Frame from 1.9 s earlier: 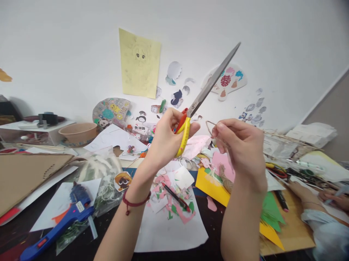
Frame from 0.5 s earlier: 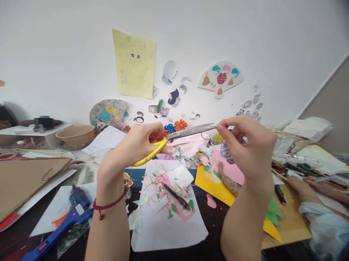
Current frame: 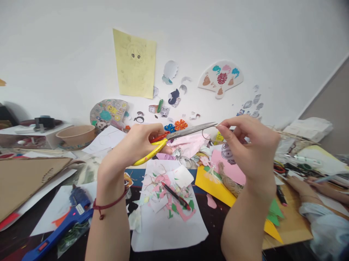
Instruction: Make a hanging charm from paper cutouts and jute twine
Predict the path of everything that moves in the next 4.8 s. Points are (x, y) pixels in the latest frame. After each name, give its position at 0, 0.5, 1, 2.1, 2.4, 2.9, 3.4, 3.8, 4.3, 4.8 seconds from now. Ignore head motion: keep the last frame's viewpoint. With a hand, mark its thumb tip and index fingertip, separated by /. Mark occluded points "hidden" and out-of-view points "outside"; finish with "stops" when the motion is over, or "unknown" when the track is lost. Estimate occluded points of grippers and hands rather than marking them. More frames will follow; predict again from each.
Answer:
red and yellow handled scissors: (171, 136) (172, 137) (172, 138) (184, 116) (178, 114) (180, 137) (180, 139) stops
paper cutout charm with twine loop: (225, 147) (226, 148) (227, 148) (212, 148) (218, 144) (227, 144) (226, 145) (228, 147) stops
left hand: (170, 148)/(161, 145) (171, 151)/(158, 146) (174, 151)/(158, 147) (199, 130)/(180, 130) (185, 131)/(171, 125) (178, 152)/(167, 138) (177, 151)/(167, 140) (179, 154)/(168, 144) (177, 154)/(164, 147) (177, 155)/(165, 148)
right hand: (221, 127)/(221, 132) (223, 127)/(222, 131) (222, 127)/(222, 132) (205, 129)/(205, 131) (213, 123)/(214, 125) (225, 121)/(225, 123) (225, 121)/(223, 125) (225, 122)/(224, 127) stops

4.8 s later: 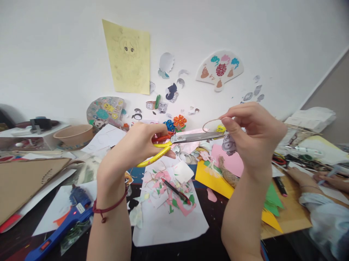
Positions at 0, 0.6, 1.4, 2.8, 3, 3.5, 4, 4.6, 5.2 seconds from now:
red and yellow handled scissors: (178, 138) (178, 139) (162, 117) (164, 101) (152, 99) (153, 99) (165, 100) (163, 99) (160, 98)
paper cutout charm with twine loop: (228, 141) (228, 141) (228, 139) (186, 140) (182, 136) (204, 132) (197, 148) (200, 133) (202, 139)
left hand: (174, 152)/(162, 145) (173, 151)/(161, 147) (167, 129)/(153, 129) (185, 113)/(165, 113) (178, 109)/(158, 112) (182, 114)/(163, 111) (192, 115)/(171, 109) (191, 111)/(167, 106) (190, 113)/(163, 110)
right hand: (223, 117)/(224, 122) (223, 118)/(225, 122) (223, 115)/(223, 118) (181, 150)/(178, 119) (177, 139)/(175, 128) (204, 115)/(197, 121) (189, 133)/(188, 128) (199, 119)/(198, 120) (199, 122)/(196, 121)

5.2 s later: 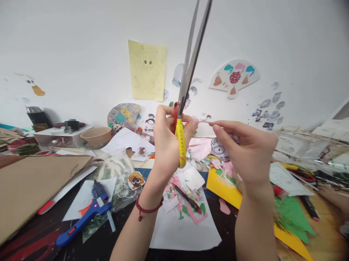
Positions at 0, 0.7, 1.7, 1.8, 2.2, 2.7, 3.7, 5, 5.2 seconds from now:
red and yellow handled scissors: (181, 107) (176, 124) (184, 131) (183, 132) (177, 114) (197, 115) (155, 166) (152, 184) (151, 185)
paper cutout charm with twine loop: (219, 145) (243, 148) (242, 150) (242, 150) (241, 150) (230, 152) (185, 183) (193, 186) (193, 187)
left hand: (208, 120)/(183, 117) (184, 139)/(168, 122) (184, 143)/(171, 137) (185, 143)/(170, 138) (189, 127)/(171, 127) (212, 130)/(194, 129) (163, 174)/(150, 177) (153, 194)/(146, 182) (153, 195)/(145, 182)
right hand: (215, 128)/(212, 127) (238, 127)/(236, 131) (238, 130)/(235, 135) (237, 130)/(234, 135) (235, 131)/(233, 136) (218, 136)/(217, 141) (177, 170)/(175, 177) (181, 175)/(186, 185) (181, 175)/(185, 186)

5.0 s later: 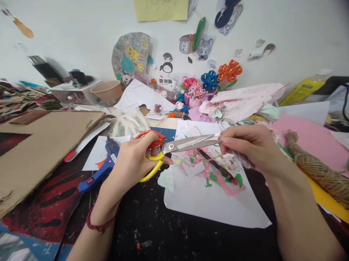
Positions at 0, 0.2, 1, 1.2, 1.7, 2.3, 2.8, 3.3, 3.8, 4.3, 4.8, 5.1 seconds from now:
red and yellow handled scissors: (170, 146) (169, 147) (169, 149) (164, 144) (158, 139) (168, 146) (168, 147) (168, 147) (171, 149) (171, 149) (171, 149) (163, 141)
paper cutout charm with twine loop: (240, 157) (241, 158) (242, 158) (242, 158) (229, 153) (226, 152) stops
left hand: (171, 158)/(161, 144) (171, 159)/(161, 143) (170, 161)/(158, 149) (171, 154)/(149, 152) (164, 150)/(150, 136) (168, 157)/(160, 143) (170, 160)/(160, 149) (169, 159)/(157, 145) (172, 161)/(160, 151) (170, 160)/(159, 152) (172, 160)/(158, 153) (168, 154)/(152, 151)
right hand: (217, 139)/(224, 153) (218, 139)/(224, 154) (219, 139)/(225, 153) (220, 137)/(226, 152) (214, 139)/(212, 145) (215, 139)/(213, 145) (214, 140)/(212, 145) (213, 141)/(210, 144) (214, 141)/(207, 140) (213, 142)/(208, 141) (214, 142)/(211, 146) (215, 141)/(211, 143)

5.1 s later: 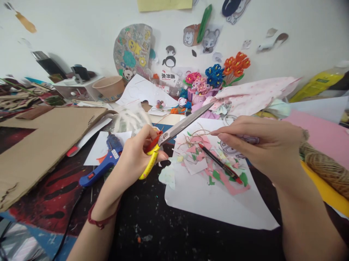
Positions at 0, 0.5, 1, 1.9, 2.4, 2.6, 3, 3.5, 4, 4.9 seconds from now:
red and yellow handled scissors: (165, 137) (173, 146) (175, 148) (175, 147) (166, 136) (170, 142) (174, 145) (176, 146) (176, 146) (186, 125)
paper cutout charm with twine loop: (231, 149) (231, 148) (231, 148) (232, 149) (233, 149) (234, 152) (238, 157) (240, 160) (239, 160) (232, 151)
left hand: (169, 150)/(153, 146) (179, 158)/(168, 144) (182, 158)/(164, 149) (182, 157)/(162, 152) (172, 147)/(155, 134) (172, 147)/(158, 135) (174, 150)/(163, 139) (180, 158)/(167, 140) (178, 157)/(167, 142) (205, 144)/(187, 141)
right hand: (220, 136)/(216, 139) (221, 135)/(216, 135) (222, 135)/(216, 136) (221, 136)/(223, 139) (220, 134)/(218, 141) (220, 134)/(218, 142) (219, 140)/(216, 148) (223, 144)/(214, 148) (221, 146)/(214, 149) (210, 151)/(208, 150)

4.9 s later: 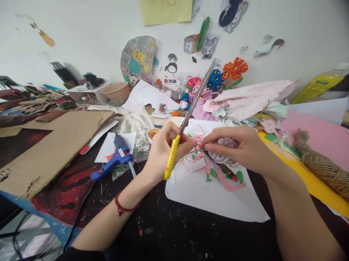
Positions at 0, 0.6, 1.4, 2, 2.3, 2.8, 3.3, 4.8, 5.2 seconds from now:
red and yellow handled scissors: (183, 126) (174, 130) (166, 128) (179, 138) (180, 139) (179, 139) (172, 133) (180, 141) (180, 141)
paper cutout charm with twine loop: (222, 148) (225, 138) (236, 131) (238, 134) (238, 134) (240, 132) (242, 129) (247, 129) (248, 129)
left hand: (199, 142)/(184, 140) (194, 139)/(177, 139) (178, 148)/(159, 127) (180, 148)/(169, 135) (182, 149)/(169, 136) (180, 148)/(169, 137) (178, 146)/(163, 136) (183, 154)/(172, 145) (185, 154)/(171, 147)
right hand: (204, 148)/(203, 148) (207, 145)/(209, 142) (217, 131)/(217, 129) (221, 129)/(218, 128) (220, 128)/(218, 128) (220, 130)/(220, 128) (222, 128)/(224, 127) (226, 126)/(229, 123) (226, 124)/(230, 123)

